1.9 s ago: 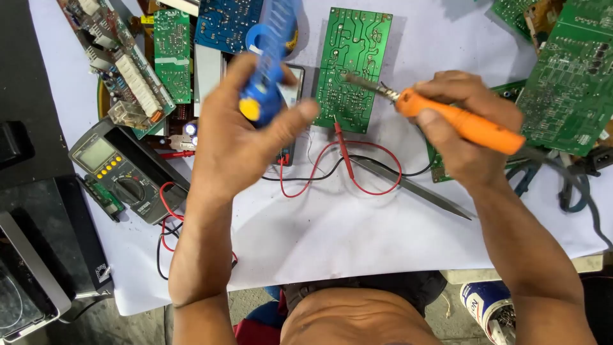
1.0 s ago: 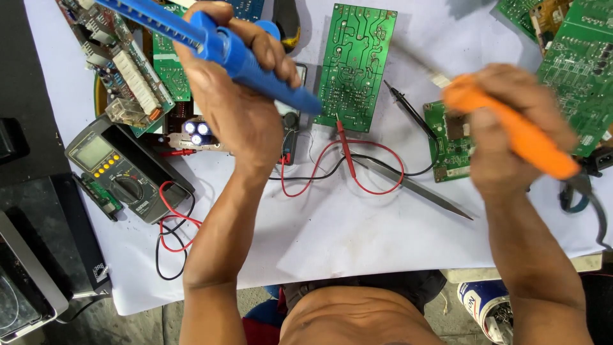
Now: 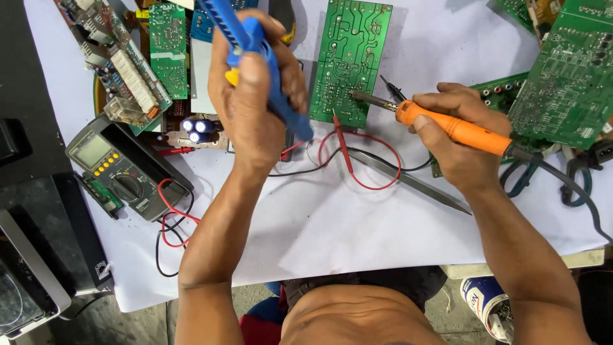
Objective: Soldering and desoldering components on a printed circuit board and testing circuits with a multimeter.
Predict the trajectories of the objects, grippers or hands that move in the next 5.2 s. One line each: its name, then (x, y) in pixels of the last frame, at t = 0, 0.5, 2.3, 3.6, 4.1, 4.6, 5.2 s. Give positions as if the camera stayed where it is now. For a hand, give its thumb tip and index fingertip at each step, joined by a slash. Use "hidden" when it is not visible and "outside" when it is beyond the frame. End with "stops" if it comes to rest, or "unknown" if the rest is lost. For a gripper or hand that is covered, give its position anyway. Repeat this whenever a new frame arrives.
blue desoldering pump: (257, 53) (263, 31) (218, 119) (221, 106) stops
red multimeter probe: (343, 144) (343, 144) (343, 144) (321, 118) (331, 117) (331, 115) (332, 112)
black multimeter probe: (394, 90) (394, 90) (394, 90) (407, 117) (400, 121) (403, 118) (415, 111)
left hand: (252, 59)/(276, 35) (243, 46)/(270, 2) (236, 136)/(199, 97) (342, 107)/(339, 94) (353, 110)/(351, 97) (355, 108)/(354, 96) (356, 103)/(356, 93)

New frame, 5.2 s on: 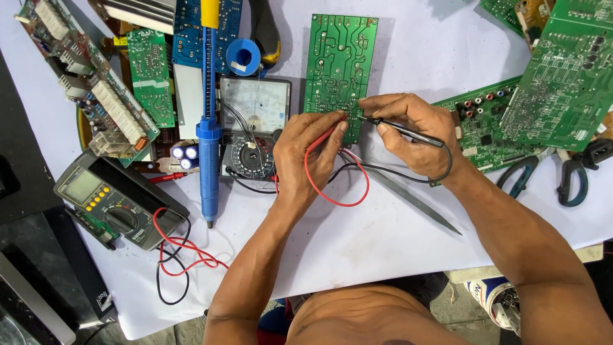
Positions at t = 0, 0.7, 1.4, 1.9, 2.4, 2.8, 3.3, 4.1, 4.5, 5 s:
red multimeter probe: (323, 137) (325, 132) (323, 130) (317, 128) (317, 127) (319, 126) (315, 128) (333, 142) (309, 144) (317, 149)
black multimeter probe: (407, 131) (412, 124) (399, 126) (400, 124) (400, 121) (400, 122) (399, 126) (389, 144) (396, 138) (409, 137)
left hand: (347, 123)/(346, 112) (347, 120)/(345, 108) (344, 117)/(341, 105) (337, 114)/(335, 103) (340, 114)/(335, 102) (340, 111)/(338, 101) (338, 116)/(336, 108) (348, 123)/(346, 112) (332, 129)/(328, 118) (337, 135)/(332, 125)
right hand: (380, 125)/(377, 119) (385, 119)/(381, 111) (374, 120)/(372, 107) (368, 122)/(368, 107) (370, 117)/(368, 103) (370, 116)/(369, 104) (369, 122)/(366, 108) (365, 130)/(364, 116) (366, 130)/(364, 115) (377, 130)/(374, 119)

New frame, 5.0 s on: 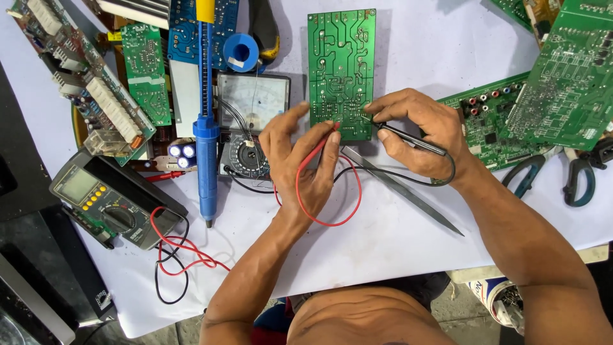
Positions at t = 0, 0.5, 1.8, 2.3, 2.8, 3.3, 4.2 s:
green rectangular circuit board: (342, 76) (334, 78) (342, 83) (343, 84) (346, 86) (347, 87) (350, 92)
red multimeter probe: (316, 149) (318, 145) (315, 145) (317, 144) (317, 143) (318, 143) (321, 136)
black multimeter probe: (410, 138) (400, 134) (405, 134) (406, 135) (401, 134) (401, 133) (399, 128)
left hand: (336, 135)/(331, 124) (340, 132)/(334, 120) (336, 130)/(333, 120) (338, 129)/(334, 119) (338, 129)/(336, 117) (337, 128)/(333, 114) (340, 122)/(334, 108)
right hand: (377, 130)/(374, 118) (370, 127)/(369, 116) (372, 126)/(372, 119) (371, 127)/(370, 118) (371, 124)/(370, 114) (370, 126)/(368, 114) (369, 121)/(367, 108)

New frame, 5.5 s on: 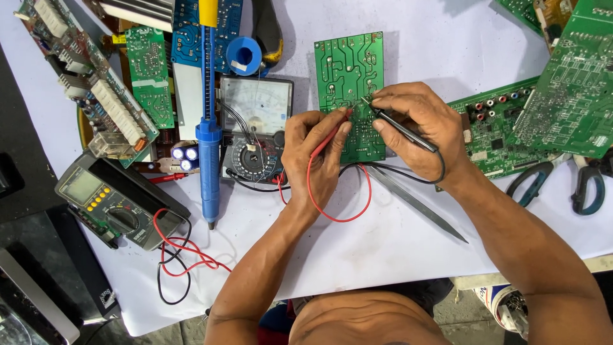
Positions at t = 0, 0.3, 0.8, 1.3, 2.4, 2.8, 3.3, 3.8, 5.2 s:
red multimeter probe: (327, 140) (326, 139) (331, 129) (327, 131) (339, 133) (339, 133) (337, 137) (329, 137) (331, 140)
black multimeter probe: (405, 131) (410, 134) (413, 132) (413, 133) (417, 127) (423, 130) stops
left hand: (348, 124)/(342, 108) (347, 125)/(342, 107) (348, 120)/(346, 104) (346, 123)/(343, 109) (359, 124)/(357, 108) (358, 125)/(357, 109) (356, 126)/(356, 109) (348, 128)/(349, 113) (350, 132)/(353, 119)
right hand: (374, 121)/(374, 104) (380, 119)/(379, 104) (382, 120)/(382, 106) (381, 123)/(380, 108) (389, 117)/(386, 100) (393, 117)/(390, 105) (396, 119)/(393, 109) (392, 121)/(389, 110) (390, 124)/(384, 114)

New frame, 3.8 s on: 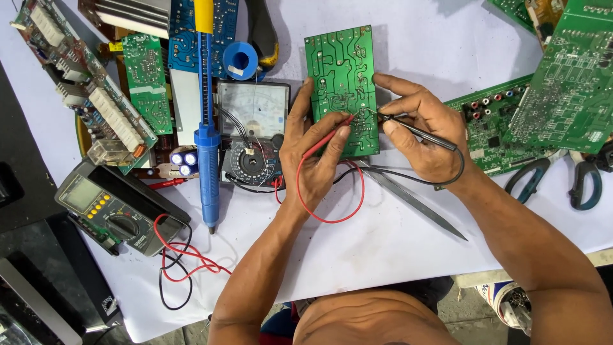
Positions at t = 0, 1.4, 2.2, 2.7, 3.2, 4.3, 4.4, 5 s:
right hand: (388, 121)/(385, 111) (386, 125)/(380, 115) (389, 125)/(384, 119) (391, 123)/(387, 116) (383, 126)/(379, 121) (390, 125)/(387, 122) stops

